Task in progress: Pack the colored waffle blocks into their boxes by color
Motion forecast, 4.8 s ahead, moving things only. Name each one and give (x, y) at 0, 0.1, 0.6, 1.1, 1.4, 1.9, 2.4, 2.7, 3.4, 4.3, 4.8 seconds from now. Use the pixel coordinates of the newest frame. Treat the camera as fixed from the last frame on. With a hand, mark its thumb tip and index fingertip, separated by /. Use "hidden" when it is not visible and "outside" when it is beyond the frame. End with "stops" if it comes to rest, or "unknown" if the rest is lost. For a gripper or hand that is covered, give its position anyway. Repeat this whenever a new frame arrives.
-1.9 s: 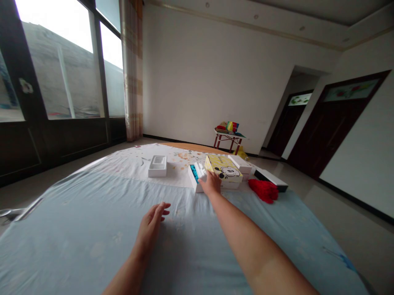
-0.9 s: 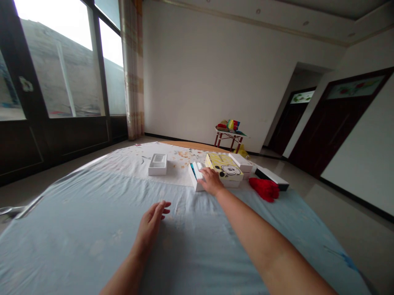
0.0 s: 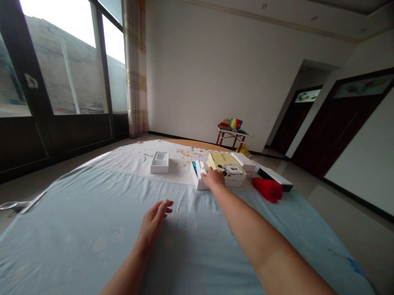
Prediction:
right hand: (203, 174)/(209, 172) (204, 174)/(210, 172) (199, 175)/(206, 172) (201, 175)/(209, 165) (205, 167)/(212, 156) (201, 171)/(206, 158) (201, 171)/(202, 164) (199, 173)/(199, 168) (199, 173)/(201, 168) (204, 166)/(207, 160) (217, 205)/(211, 201)

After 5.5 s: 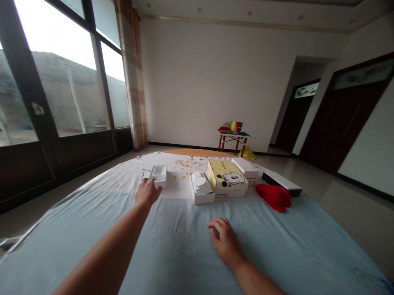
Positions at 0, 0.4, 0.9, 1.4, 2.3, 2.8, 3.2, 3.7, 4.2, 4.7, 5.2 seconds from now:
open white rectangular box: (158, 179) (159, 180) (164, 218) (195, 255) (206, 251) (209, 247) (208, 247) (207, 239) (209, 243) (207, 251) (211, 249)
white plastic compartment tray: (158, 173) (159, 174) (164, 209) (195, 245) (206, 242) (226, 209) (239, 219) (237, 222) (214, 196) (168, 208) (172, 208)
left hand: (160, 187)/(157, 180) (160, 186)/(160, 184) (164, 229)/(165, 231) (194, 236)/(193, 224) (191, 255)/(182, 215) (195, 267)/(187, 216) (189, 235)/(189, 221) (181, 240)/(185, 221) (183, 241)/(186, 225) stops
right hand: (213, 230)/(207, 229) (213, 230)/(207, 228) (213, 232)/(207, 232) (209, 234)/(208, 226) (225, 247)/(208, 238) (231, 221)/(225, 213) (248, 225)/(237, 220) (246, 248)/(243, 217) (227, 218)/(222, 189) (180, 226)/(175, 198) (215, 194)/(212, 188)

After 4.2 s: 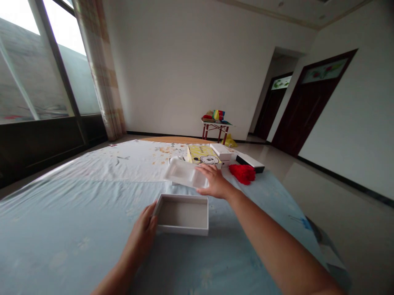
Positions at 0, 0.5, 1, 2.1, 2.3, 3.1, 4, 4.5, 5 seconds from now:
open white rectangular box: (182, 214) (180, 221) (183, 218) (173, 210) (171, 211) (186, 207) (157, 171) (160, 172) hidden
white plastic compartment tray: (187, 175) (142, 189) (147, 189) (147, 189) (147, 189) (141, 190) (119, 188) (131, 204) (131, 204)
left hand: (157, 215)/(162, 202) (159, 218)/(162, 204) (159, 216)/(162, 204) (148, 210)/(151, 198) (146, 208)/(149, 198) (150, 203)/(156, 194) (148, 187)/(147, 185) (155, 173)/(151, 179) unknown
right hand: (198, 192)/(195, 169) (156, 204)/(151, 181) (189, 174)/(187, 169) (192, 187)/(189, 184) (188, 188)/(187, 187) (204, 198)/(205, 203) (167, 174)/(167, 175) (180, 175)/(177, 174) (188, 172)/(189, 177)

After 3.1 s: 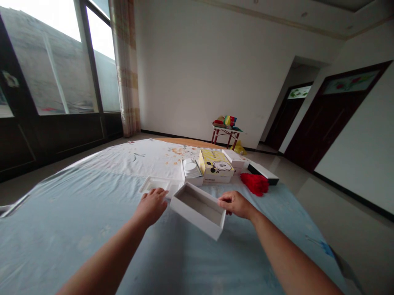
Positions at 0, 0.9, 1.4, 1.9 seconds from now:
open white rectangular box: (198, 210) (172, 170) (173, 172) hidden
white plastic compartment tray: (159, 187) (141, 183) (152, 199) (152, 199)
left hand: (165, 200)/(170, 193) (164, 185)/(162, 183) (169, 172)/(165, 178) unknown
right hand: (217, 203)/(217, 208) (182, 175)/(181, 176) (194, 177)/(191, 176) (201, 175)/(200, 180)

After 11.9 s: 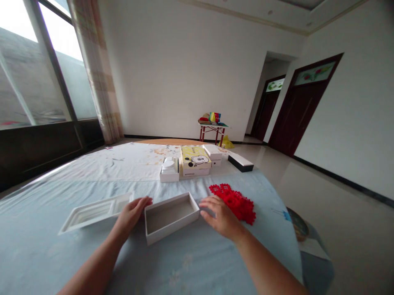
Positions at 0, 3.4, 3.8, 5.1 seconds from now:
small stack of red waffle blocks: hidden (229, 214) (227, 214) (202, 234)
left hand: (152, 197)/(154, 202) (154, 203)/(156, 203) stops
right hand: (203, 213)/(198, 207) (234, 226)/(225, 208) (231, 227)/(222, 210) (209, 254)/(195, 228)

